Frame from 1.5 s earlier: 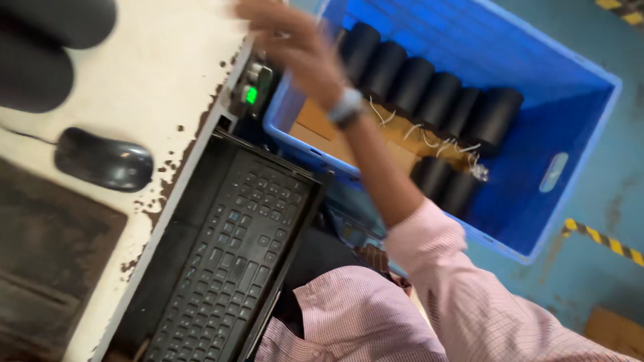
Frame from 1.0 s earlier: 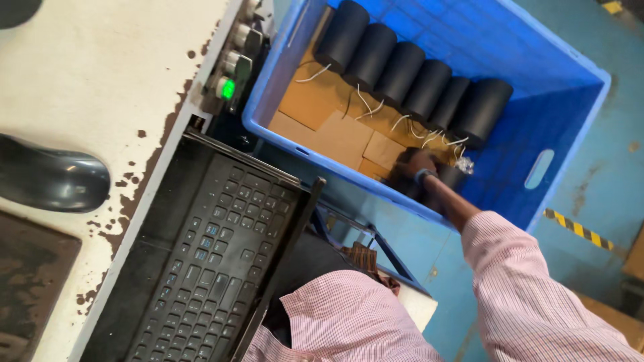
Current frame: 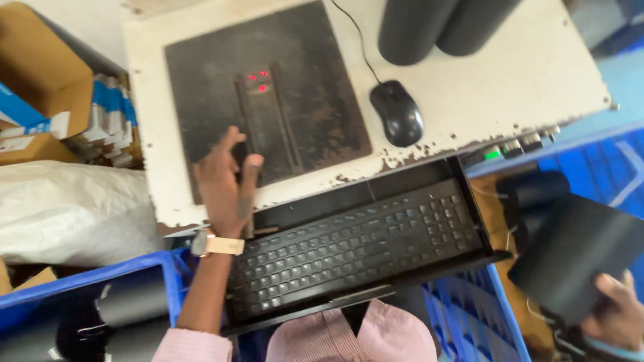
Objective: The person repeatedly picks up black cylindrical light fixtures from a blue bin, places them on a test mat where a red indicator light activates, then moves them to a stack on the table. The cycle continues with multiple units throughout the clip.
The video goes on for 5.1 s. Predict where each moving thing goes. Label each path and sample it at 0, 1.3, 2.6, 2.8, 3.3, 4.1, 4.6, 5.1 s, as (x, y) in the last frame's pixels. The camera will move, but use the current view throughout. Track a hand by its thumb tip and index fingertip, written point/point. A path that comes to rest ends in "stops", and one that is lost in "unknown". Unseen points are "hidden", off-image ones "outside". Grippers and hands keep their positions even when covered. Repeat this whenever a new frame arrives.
black cylindrical light fixture: (576, 257) (234, 126) (243, 118) (240, 118) (240, 121) (251, 117) (254, 116) (257, 114)
left hand: (259, 158)/(232, 132) (273, 159)/(237, 122) stops
right hand: (588, 278)/(591, 250) (300, 155)/(311, 106) (298, 157)/(313, 111) (347, 182)/(348, 170) (362, 257)/(378, 255) (332, 166)/(337, 138) stops

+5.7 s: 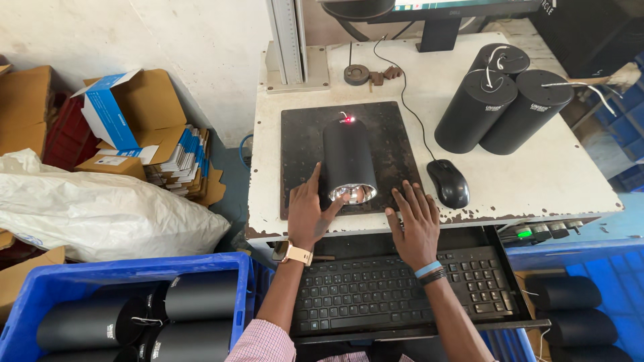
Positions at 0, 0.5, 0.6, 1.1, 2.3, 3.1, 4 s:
black cylindrical light fixture: (349, 161) (348, 159) (348, 160) (347, 160) (350, 160) (434, 145) (434, 145)
left hand: (350, 198)/(315, 165) (349, 198)/(314, 166) (349, 198)/(314, 166) (350, 197)/(314, 164) (350, 198)/(315, 165) (303, 192)/(304, 172) (309, 194)/(312, 174)

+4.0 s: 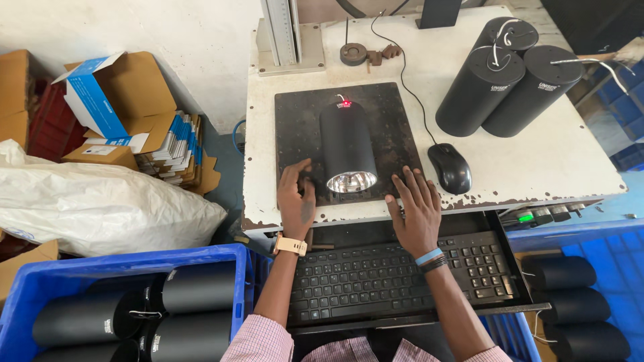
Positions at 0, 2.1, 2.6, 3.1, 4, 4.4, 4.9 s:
black cylindrical light fixture: hidden outside outside outside (344, 144) (324, 140) (324, 139)
right hand: (389, 198)/(395, 177) outside outside (517, 345)/(513, 347) (330, 152)/(379, 107) (321, 150)/(358, 112) (348, 177)/(361, 144)

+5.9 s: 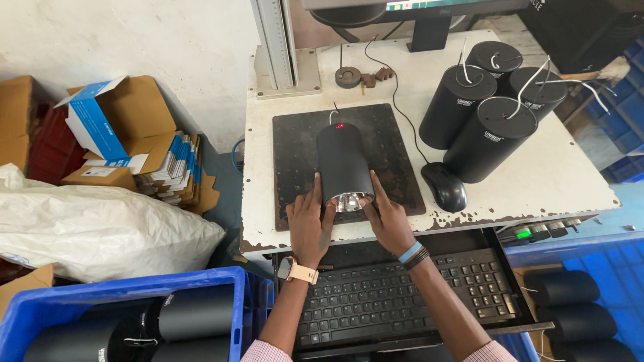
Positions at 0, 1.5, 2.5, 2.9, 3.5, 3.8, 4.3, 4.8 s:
left hand: (334, 201)/(314, 175) (338, 231)/(293, 201) (312, 243)/(279, 217) (311, 243)/(278, 218) (311, 242)/(278, 216) (309, 243)/(284, 216) (308, 244)/(300, 219) (309, 244)/(301, 220)
right hand: (363, 203)/(376, 168) (401, 303)/(412, 301) (397, 253)/(422, 216) (397, 254)/(421, 218) (398, 253)/(419, 218) (395, 237)/(408, 211) (379, 236)/(387, 211) (380, 236)/(388, 210)

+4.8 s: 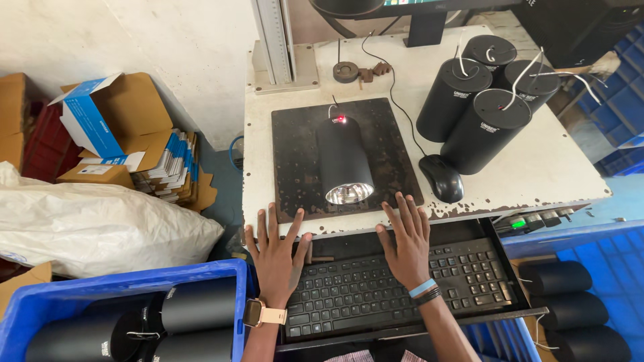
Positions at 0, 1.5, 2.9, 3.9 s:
black cylindrical light fixture: (344, 160) (344, 160) (344, 160) (425, 176)
right hand: (379, 227)/(386, 202) (379, 227)/(385, 202) (378, 226)/(385, 201) (411, 186)/(459, 128)

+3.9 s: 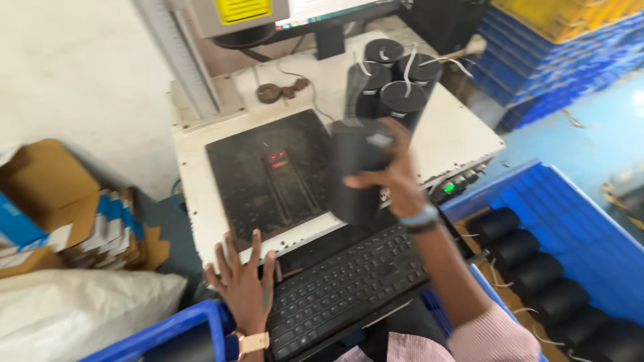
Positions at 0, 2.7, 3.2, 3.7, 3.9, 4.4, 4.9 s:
black cylindrical light fixture: (359, 170) (441, 118) stops
black cylindrical light fixture: (513, 248) (498, 279) (451, 252) (337, 185) (281, 173) (272, 177) (277, 173)
left hand: (273, 256)/(258, 235) (286, 254)/(271, 231) (277, 249)/(253, 232) (316, 231)/(248, 185) (313, 221)/(250, 183) (282, 210)/(257, 191) (279, 213)/(263, 198)
right hand: (351, 182)/(378, 123) (492, 265)/(506, 255) unknown

